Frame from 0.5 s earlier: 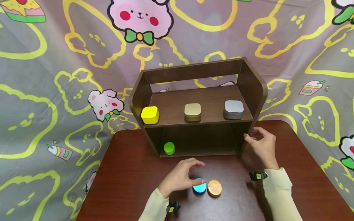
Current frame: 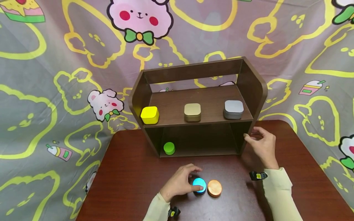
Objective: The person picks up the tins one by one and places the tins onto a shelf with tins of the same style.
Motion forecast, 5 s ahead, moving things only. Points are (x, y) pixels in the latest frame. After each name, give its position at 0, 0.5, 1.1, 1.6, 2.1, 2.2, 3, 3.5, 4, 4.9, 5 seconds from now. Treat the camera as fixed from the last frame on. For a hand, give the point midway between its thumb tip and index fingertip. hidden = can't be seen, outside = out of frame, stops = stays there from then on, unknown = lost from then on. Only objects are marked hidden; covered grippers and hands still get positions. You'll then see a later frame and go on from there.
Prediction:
round blue tin: (199, 186) (199, 185) (199, 186) (199, 186) (199, 184) (199, 183) (195, 171) (196, 161) (194, 153) (197, 145) (198, 146)
left hand: (203, 180) (203, 187) (203, 189) (203, 188) (203, 187) (202, 186) (200, 172) (200, 161) (198, 153) (201, 146) (202, 146)

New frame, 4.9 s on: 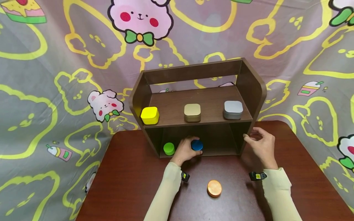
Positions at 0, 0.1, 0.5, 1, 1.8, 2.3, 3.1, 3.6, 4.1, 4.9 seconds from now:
left hand: (201, 146) (201, 146) (201, 147) (201, 147) (201, 145) (202, 145) (209, 157) (211, 166) (216, 176) (218, 183)

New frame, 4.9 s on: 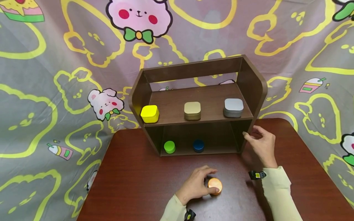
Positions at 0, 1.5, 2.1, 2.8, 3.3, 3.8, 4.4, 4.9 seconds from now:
round orange tin: (215, 186) (215, 186) (215, 186) (215, 186) (217, 184) (217, 176) (216, 166) (217, 157)
left hand: (219, 181) (219, 188) (219, 189) (220, 188) (221, 187) (221, 178) (221, 168) (222, 158)

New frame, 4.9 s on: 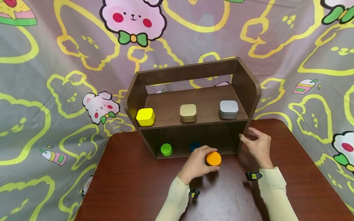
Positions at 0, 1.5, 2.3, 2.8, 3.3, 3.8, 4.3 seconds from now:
round orange tin: (213, 159) (221, 147) (223, 145) stops
left hand: (218, 160) (225, 147) stops

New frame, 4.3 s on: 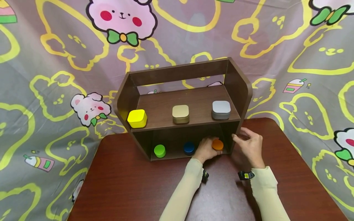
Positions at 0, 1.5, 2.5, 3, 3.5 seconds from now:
left hand: (221, 145) (207, 149) (185, 158) (179, 161) (172, 162)

